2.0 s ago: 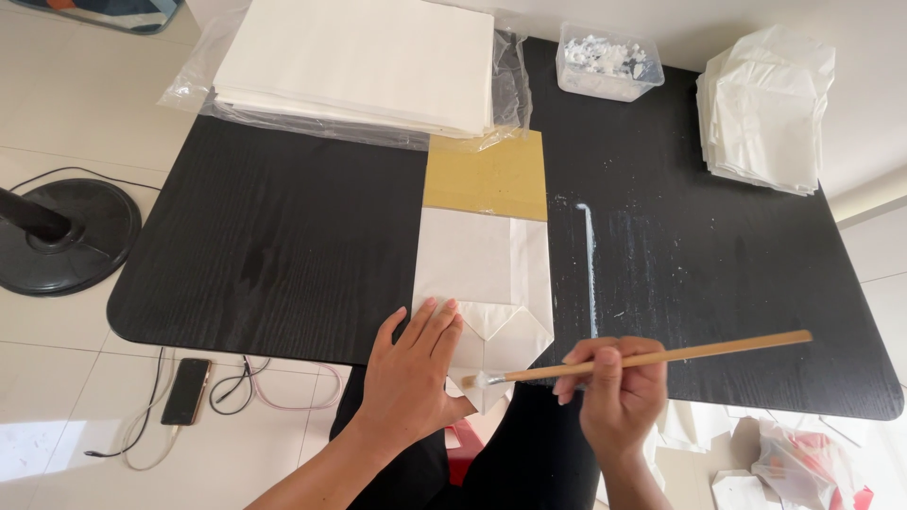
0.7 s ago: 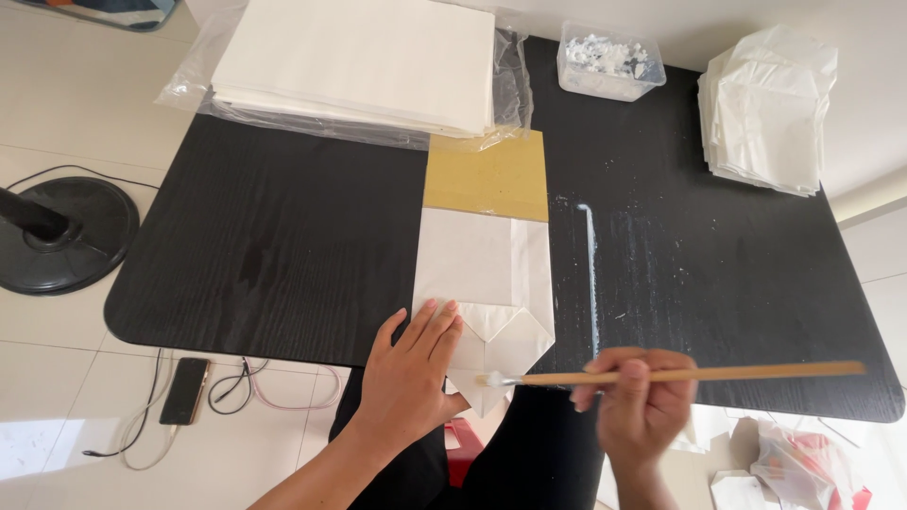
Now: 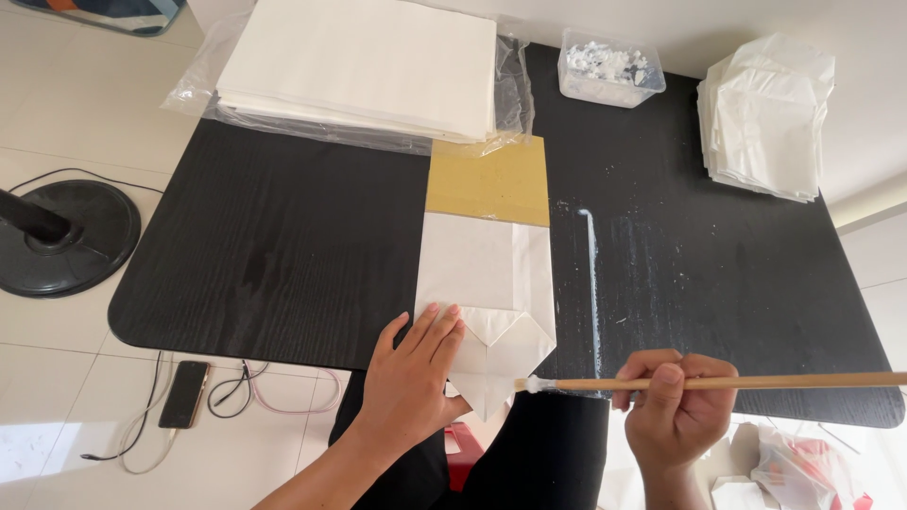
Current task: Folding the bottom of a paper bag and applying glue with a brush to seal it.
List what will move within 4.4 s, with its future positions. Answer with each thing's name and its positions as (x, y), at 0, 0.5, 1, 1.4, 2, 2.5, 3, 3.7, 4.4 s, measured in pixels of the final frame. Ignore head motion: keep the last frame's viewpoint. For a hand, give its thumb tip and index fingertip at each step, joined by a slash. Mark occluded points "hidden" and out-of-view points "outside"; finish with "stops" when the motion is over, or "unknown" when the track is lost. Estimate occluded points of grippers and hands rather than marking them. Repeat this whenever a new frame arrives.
wooden glue brush: (711, 382) (663, 362) (622, 340) (704, 362) (677, 354) (648, 361) (630, 360) (683, 370) (709, 388)
right hand: (670, 365)/(672, 376) (611, 357)/(610, 368) (577, 343)/(575, 349) (653, 360)/(642, 367) (632, 358)/(623, 367) (606, 360)/(601, 365) (593, 360)/(585, 363) (645, 367)/(627, 370) (680, 381)/(664, 389)

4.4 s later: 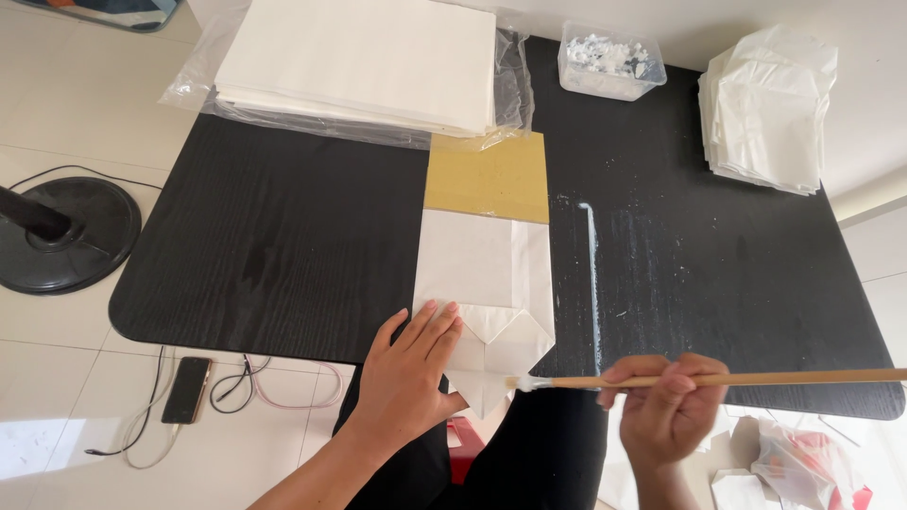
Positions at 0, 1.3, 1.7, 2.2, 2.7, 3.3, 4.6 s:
wooden glue brush: (709, 380) (676, 386) (683, 388) (684, 388) (693, 384) (666, 387) (733, 79)
left hand: (461, 383)/(460, 323) (471, 383)/(457, 324) (473, 392)/(459, 324) (493, 395)/(458, 323) (476, 393)/(459, 323) (495, 397)/(458, 323) (499, 377)/(463, 317)
right hand: (680, 373)/(664, 380) (657, 384)/(639, 390) (665, 386)/(648, 389) (664, 389)/(644, 391) (676, 390)/(653, 377) (629, 383)/(627, 387) (694, 80)/(697, 80)

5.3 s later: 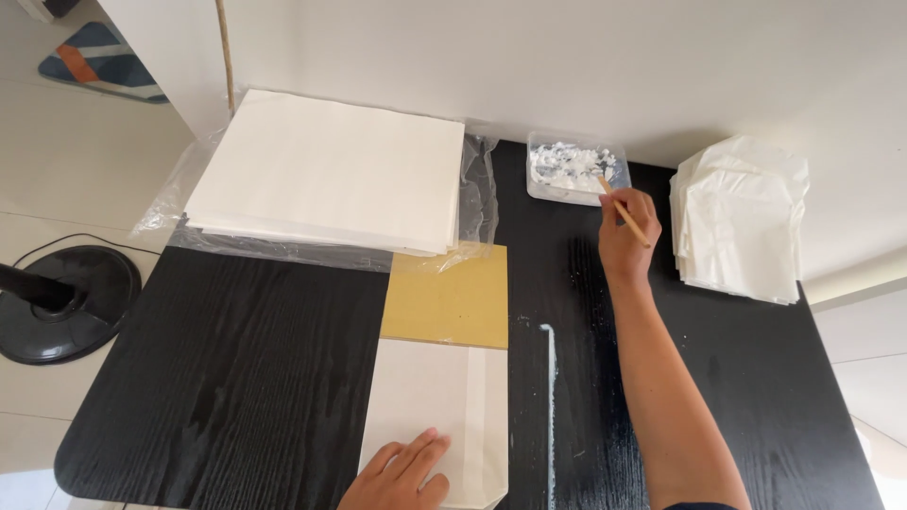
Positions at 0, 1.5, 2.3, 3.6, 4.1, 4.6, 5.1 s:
white paper bag: (438, 422) (438, 459) outside outside outside outside outside
yellow cardboard template: (445, 313) (465, 335) (414, 468) (468, 473) (501, 438) (450, 411) (417, 428)
left hand: (443, 491)/(422, 501) outside/(449, 502) outside outside outside outside outside
right hand: (606, 196)/(610, 201) (481, 291)/(522, 280) outside (557, 390)/(581, 446) (610, 359)/(631, 419) (453, 295)/(488, 315) outside/(429, 485)

